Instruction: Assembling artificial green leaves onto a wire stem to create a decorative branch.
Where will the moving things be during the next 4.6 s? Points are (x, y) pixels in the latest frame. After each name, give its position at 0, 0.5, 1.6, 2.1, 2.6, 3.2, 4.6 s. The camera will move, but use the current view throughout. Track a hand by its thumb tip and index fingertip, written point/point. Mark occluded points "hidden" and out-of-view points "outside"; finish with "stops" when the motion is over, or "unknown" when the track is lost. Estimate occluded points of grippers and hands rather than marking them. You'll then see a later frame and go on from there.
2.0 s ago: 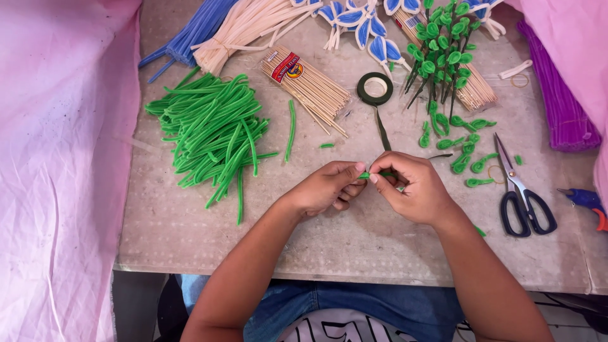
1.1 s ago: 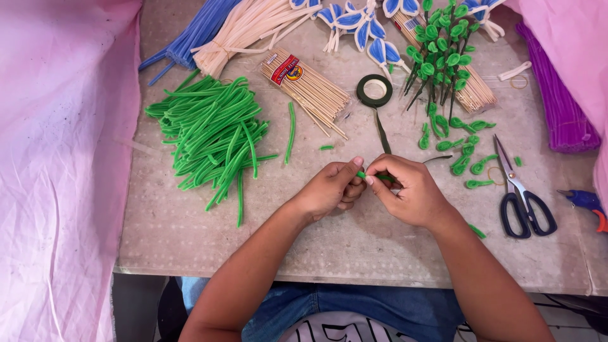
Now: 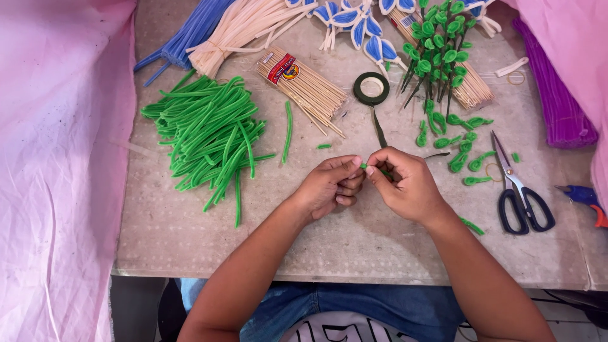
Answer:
left hand: (362, 157)/(353, 174) (360, 158)/(353, 177) (354, 165)/(359, 169) (353, 175)/(354, 182) (354, 162)/(356, 189) (360, 171)/(345, 185) (354, 165)/(357, 165)

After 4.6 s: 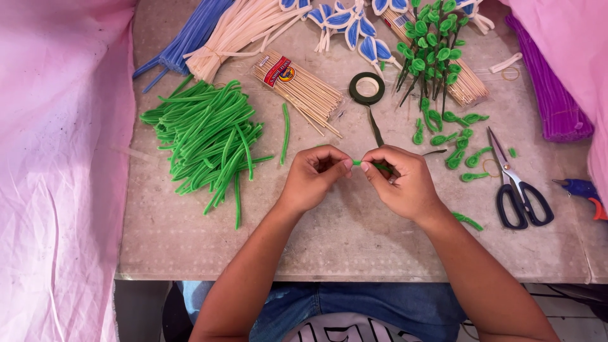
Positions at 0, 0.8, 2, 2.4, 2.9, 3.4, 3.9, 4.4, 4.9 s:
short green pipe cleaner: (359, 163) (358, 169) (359, 171) (359, 167) (359, 165) (358, 167) (363, 182) (376, 158) (379, 149)
right hand: (364, 162)/(360, 164) (364, 167)/(358, 169) (368, 172)/(363, 173) (367, 167)/(362, 170) (364, 162)/(361, 166) (366, 159)/(358, 160) (358, 172)/(352, 177) (361, 159)/(357, 156) (372, 152)/(368, 151)

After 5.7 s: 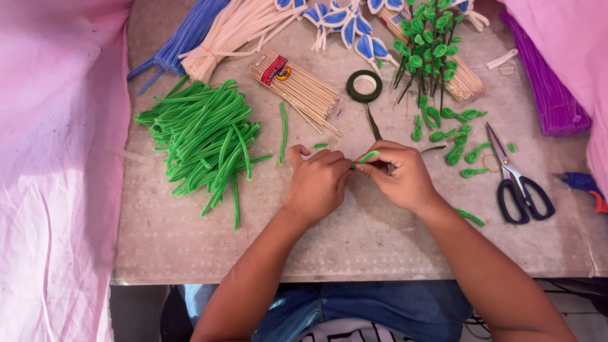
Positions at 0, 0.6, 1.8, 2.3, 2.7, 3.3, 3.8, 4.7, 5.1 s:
short green pipe cleaner: (366, 158) (372, 157) (350, 144) (350, 143) (356, 148) (359, 163) (361, 164) (350, 169) (359, 159)
left hand: (347, 169)/(349, 169) (354, 164)/(361, 165) (339, 139)/(342, 134) (333, 137)/(339, 142) (346, 145)/(345, 155) (355, 169)/(352, 174) (347, 171)/(350, 175) (341, 173)/(343, 175) (353, 165)/(361, 159)
right hand: (354, 164)/(355, 162) (362, 160)/(357, 157) (365, 147)/(363, 147) (371, 144)/(370, 144) (377, 141)/(376, 142) (363, 152)/(361, 152) (359, 167)/(355, 165) (358, 169)/(355, 168) (364, 157)/(363, 154)

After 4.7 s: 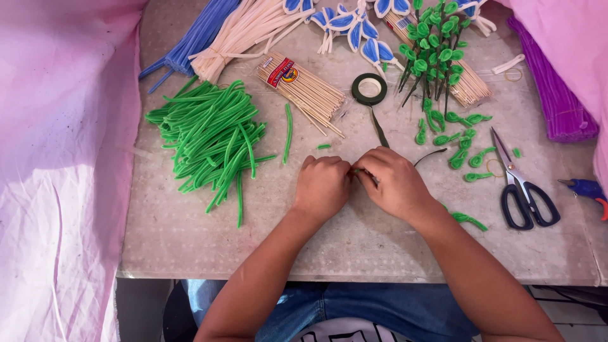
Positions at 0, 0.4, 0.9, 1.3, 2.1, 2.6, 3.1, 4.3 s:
short green pipe cleaner: (352, 170) (361, 161) (360, 166) (357, 173) (355, 189) (349, 173) (347, 168) (348, 155)
left hand: (343, 175)/(345, 176) (355, 167)/(363, 160) (360, 177)/(366, 173) (359, 186)/(363, 183) (356, 199)/(355, 200) (343, 172)/(347, 171) (340, 171)/(346, 169) (335, 149)/(342, 147)
right hand: (360, 171)/(357, 170) (366, 159)/(365, 156) (361, 166)/(358, 155) (359, 174)/(360, 167) (358, 189)/(355, 182) (355, 172)/(359, 182) (353, 174)/(345, 160) (364, 155)/(354, 158)

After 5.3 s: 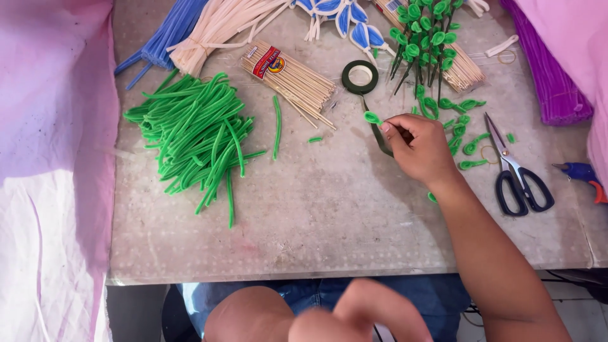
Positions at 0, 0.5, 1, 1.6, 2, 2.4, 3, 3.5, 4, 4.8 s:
short green pipe cleaner: (374, 119) (373, 124) (373, 125) (414, 118) (416, 119) stops
short green pipe cleaner: (278, 126) (278, 126) (278, 126) (278, 122) (303, 122) (347, 158) (356, 154) (359, 157) (358, 166) (356, 165)
right hand: (386, 123)/(382, 130) (385, 126)/(382, 131) (384, 130)/(383, 137) (420, 127)/(418, 125) (388, 138)/(383, 129) (373, 140)/(366, 128) (372, 145)/(369, 146) (368, 148)/(367, 150) (363, 151)/(363, 154) (359, 164)/(356, 165)

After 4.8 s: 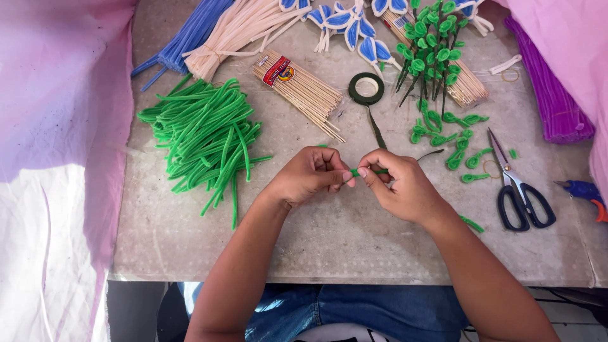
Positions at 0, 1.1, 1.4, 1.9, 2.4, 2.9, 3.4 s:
short green pipe cleaner: (359, 172) (361, 169) (361, 169) (357, 169) (371, 162) (364, 164) (362, 167)
left hand: (351, 177)/(345, 177) (356, 165)/(343, 180) (353, 161)/(344, 182) (346, 167)/(348, 172) (334, 153)/(340, 157) (353, 165)/(364, 164) (351, 161)/(358, 168)
right hand: (362, 171)/(359, 172) (364, 169)/(361, 170) (367, 169)/(363, 173) (361, 172)/(356, 172) (373, 164)/(369, 167) (368, 166)/(363, 168) (364, 167)/(365, 171)

